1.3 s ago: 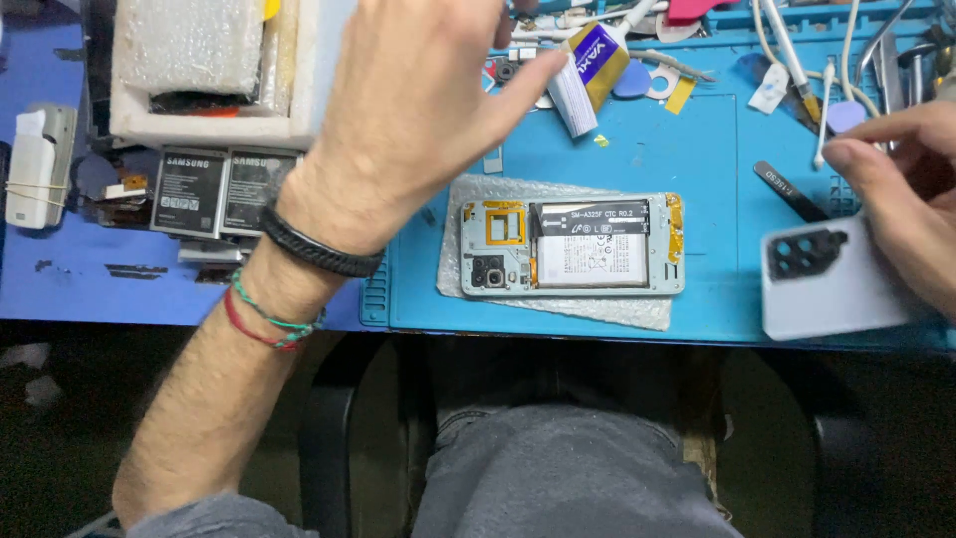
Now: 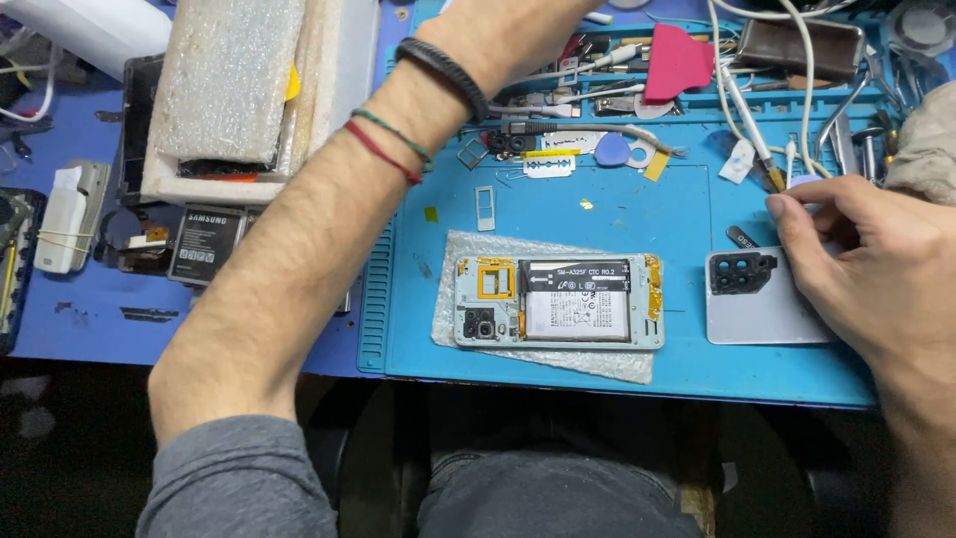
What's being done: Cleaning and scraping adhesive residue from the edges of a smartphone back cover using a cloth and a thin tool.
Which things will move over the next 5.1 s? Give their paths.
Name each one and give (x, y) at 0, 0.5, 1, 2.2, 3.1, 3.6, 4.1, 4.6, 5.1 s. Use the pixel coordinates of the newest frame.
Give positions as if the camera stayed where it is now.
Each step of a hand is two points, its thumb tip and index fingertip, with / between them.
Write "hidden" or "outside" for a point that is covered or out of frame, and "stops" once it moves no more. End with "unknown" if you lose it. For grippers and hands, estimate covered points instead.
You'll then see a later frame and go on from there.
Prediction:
pale SIM card tray: (485, 208) (485, 208) (485, 208) (479, 209) (488, 230) (488, 242) (489, 242) (481, 245) (481, 252)
right hand: (779, 195)/(792, 198) (782, 195)/(797, 194) (776, 202)/(787, 204) (481, 238)/(474, 188) (480, 226)/(489, 212) (478, 237)/(488, 219) (477, 234)/(486, 217) (469, 232)/(476, 225) (471, 245)/(480, 237)

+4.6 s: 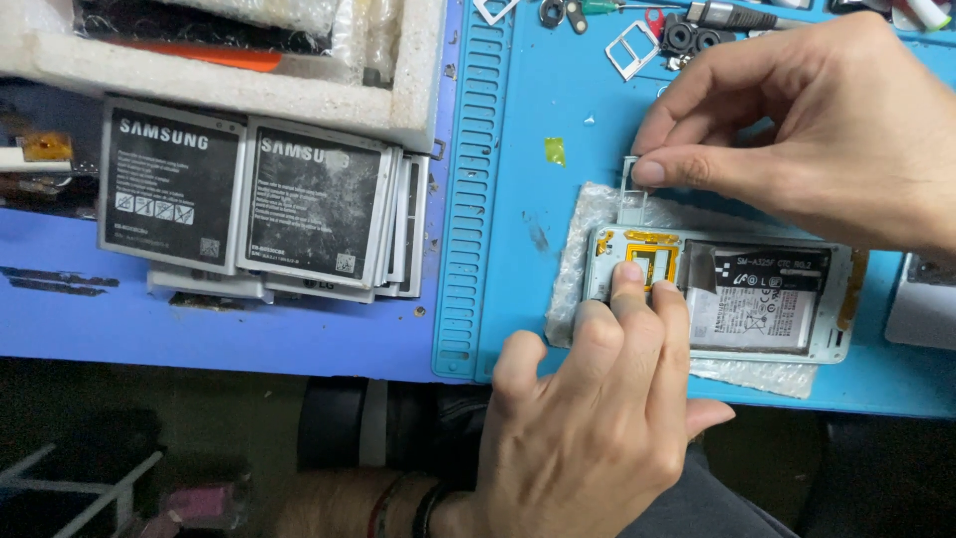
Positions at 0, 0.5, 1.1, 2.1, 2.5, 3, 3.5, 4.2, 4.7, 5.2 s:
lavender phone back cover with pale green inside: (926, 306) (926, 306) (926, 306) (926, 306) (926, 306) (926, 306) outside outside outside outside
pale SIM card tray: (633, 191) (630, 200) (627, 199) (637, 196) (632, 211) hidden hidden hidden hidden hidden
left hand: (741, 385)/(661, 285) (728, 386)/(658, 285) (715, 402)/(657, 292) (716, 418)/(666, 294) (733, 407)/(657, 300) (748, 412)/(671, 300) (794, 350)/(770, 276) (888, 534)/outside outside outside
right hand: (634, 173)/(645, 162) (634, 193)/(645, 182) (655, 204)/(647, 195) (686, 193)/(650, 173) (675, 205)/(643, 212) (718, 178)/(676, 197) outside outside unknown

